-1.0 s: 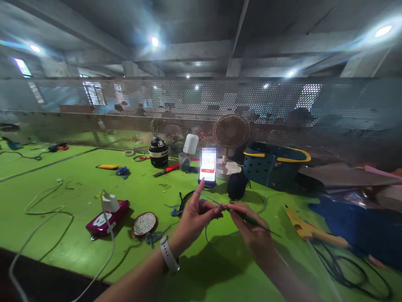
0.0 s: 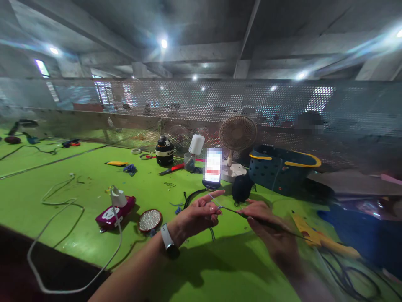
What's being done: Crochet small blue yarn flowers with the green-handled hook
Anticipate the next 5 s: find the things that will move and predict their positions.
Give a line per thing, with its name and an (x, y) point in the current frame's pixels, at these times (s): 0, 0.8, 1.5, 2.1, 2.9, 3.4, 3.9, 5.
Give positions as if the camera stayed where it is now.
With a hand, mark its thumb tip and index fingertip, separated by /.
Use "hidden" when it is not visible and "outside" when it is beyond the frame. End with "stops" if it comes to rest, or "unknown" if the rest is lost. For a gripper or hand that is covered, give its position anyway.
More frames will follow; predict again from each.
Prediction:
green-handled crochet hook: (263, 222) (257, 223) (254, 237) (262, 225) (262, 219) (257, 227) (257, 225) (262, 217)
small blue yarn crochet piece: (218, 210) (228, 212) (227, 213) (218, 211) (218, 213) (226, 215) (228, 213) (218, 213)
left hand: (216, 211)/(223, 192) (229, 218)/(224, 191) (225, 213)/(225, 194) (218, 211)/(224, 195) (217, 212)/(225, 195) (229, 222)/(227, 195) (228, 214)/(227, 200) (219, 213)/(226, 200)
right hand: (247, 218)/(243, 215) (234, 219)/(231, 214) (234, 222)/(227, 215) (245, 221)/(240, 217) (249, 217)/(246, 212) (236, 219)/(234, 213) (238, 217)/(234, 215) (251, 215)/(248, 210)

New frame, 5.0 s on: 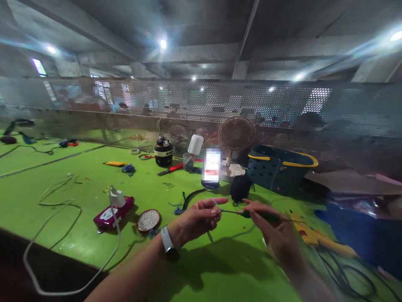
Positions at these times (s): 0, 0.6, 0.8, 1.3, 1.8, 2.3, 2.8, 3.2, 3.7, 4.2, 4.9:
green-handled crochet hook: (260, 216) (256, 226) (256, 224) (256, 228) (254, 241) (261, 222) (250, 215) (254, 234) (263, 221) (252, 219) (257, 217)
small blue yarn crochet piece: (217, 212) (229, 213) (228, 214) (227, 215) (227, 217) (215, 214) (225, 214) (226, 214) (214, 216) (228, 217) (232, 224)
left hand: (218, 212)/(225, 200) (232, 219)/(227, 194) (231, 220)/(229, 200) (230, 214)/(225, 196) (227, 216)/(228, 196) (217, 214)/(228, 198) (230, 218)/(226, 191) (227, 217)/(230, 201) (217, 217)/(229, 203) (234, 225)/(236, 208) (221, 216)/(227, 195)
right hand: (249, 214)/(247, 210) (235, 217)/(233, 211) (237, 215)/(235, 211) (235, 220)/(231, 216) (234, 223)/(228, 219) (246, 220)/(244, 217) (241, 210)/(238, 207) (236, 221)/(232, 217) (249, 219)/(245, 216) (238, 215)/(235, 211) (247, 215)/(244, 213)

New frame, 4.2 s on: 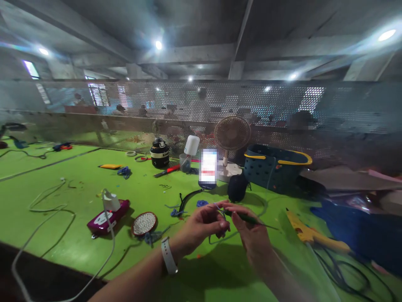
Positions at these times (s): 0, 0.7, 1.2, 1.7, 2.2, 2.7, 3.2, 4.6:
green-handled crochet hook: (247, 219) (251, 217) (249, 224) (249, 225) (248, 229) (245, 241) (256, 220) (258, 218)
small blue yarn crochet piece: (224, 217) (228, 224) (224, 219) (222, 219) (223, 218) (221, 221) (212, 213) (215, 215)
left hand: (229, 225)/(231, 208) (216, 217)/(222, 195) (227, 222)/(221, 194) (224, 217)/(218, 190) (225, 216)/(215, 187) (221, 217)/(218, 192) (213, 214)/(219, 194) (213, 216)/(222, 201)
right hand: (233, 215)/(231, 211) (242, 215)/(239, 213) (229, 219)/(228, 218) (230, 220)/(228, 214) (229, 221)/(226, 214) (227, 222)/(221, 216) (241, 216)/(237, 216) (248, 213)/(246, 211)

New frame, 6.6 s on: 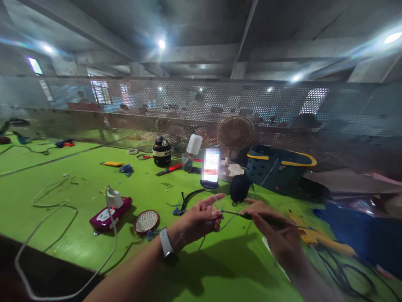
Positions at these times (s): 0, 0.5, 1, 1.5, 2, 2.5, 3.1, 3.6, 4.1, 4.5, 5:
green-handled crochet hook: (264, 219) (258, 221) (259, 224) (251, 240) (264, 224) (265, 220) (266, 220) (259, 227) (256, 227) (260, 234) (253, 243)
small blue yarn crochet piece: (219, 215) (224, 216) (225, 219) (224, 220) (215, 219) (214, 221) (212, 220) (223, 222) (223, 221) (222, 222) (219, 223)
left hand: (218, 214)/(224, 196) (229, 218)/(204, 181) (228, 214)/(210, 182) (226, 215)/(211, 185) (218, 215)/(220, 188) (216, 217)/(223, 192) (216, 217)/(223, 192) (225, 219)/(218, 186) (226, 214)/(204, 180) (226, 215)/(208, 183) (222, 219)/(216, 186)
right hand: (251, 217)/(248, 216) (238, 215)/(236, 211) (240, 215)/(235, 214) (234, 225)/(227, 218) (247, 220)/(241, 217) (250, 216)/(247, 214) (251, 218)/(249, 216) (240, 220)/(236, 216) (236, 219)/(231, 211) (236, 222)/(227, 214) (232, 230)/(225, 222)

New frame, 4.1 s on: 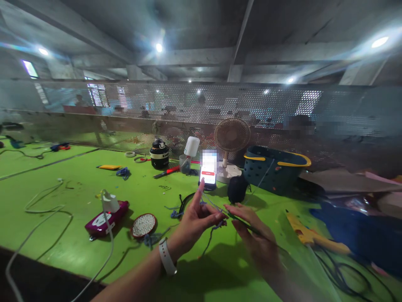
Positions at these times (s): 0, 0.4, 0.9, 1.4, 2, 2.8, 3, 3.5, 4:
green-handled crochet hook: (252, 229) (256, 235) (250, 245) (261, 222) (250, 240) (262, 219) (248, 216) (254, 225) (259, 222)
small blue yarn crochet piece: (220, 223) (220, 224) (216, 226) (211, 223) (223, 226) (210, 226) (219, 231) (224, 224) (223, 213)
left hand: (223, 216)/(202, 182) (223, 218)/(206, 186) (219, 222)/(214, 188) (212, 220)/(219, 190) (226, 220)/(211, 186) (212, 224)/(224, 199) (220, 227)/(224, 196) (226, 225)/(217, 188) (221, 223)/(217, 189)
right hand: (233, 221)/(228, 213) (233, 224)/(224, 216) (229, 232)/(222, 224) (249, 218)/(245, 214) (229, 225)/(223, 217) (253, 216)/(249, 214) (244, 210)/(239, 209) (233, 220)/(229, 213) (239, 213)/(234, 210)

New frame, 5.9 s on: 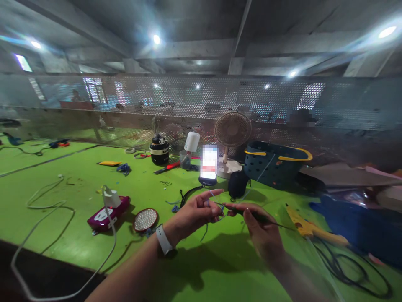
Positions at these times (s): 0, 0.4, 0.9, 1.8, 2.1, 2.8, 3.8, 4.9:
green-handled crochet hook: (258, 217) (257, 220) (259, 220) (259, 217) (260, 215) (260, 214) (260, 211) (252, 226)
right hand: (243, 211)/(236, 208) (242, 213)/(234, 208) (242, 213)/(236, 207) (243, 209)/(237, 206) (246, 210)/(238, 206) (250, 208)/(239, 209) (253, 204)/(243, 208) (231, 229)/(223, 222)

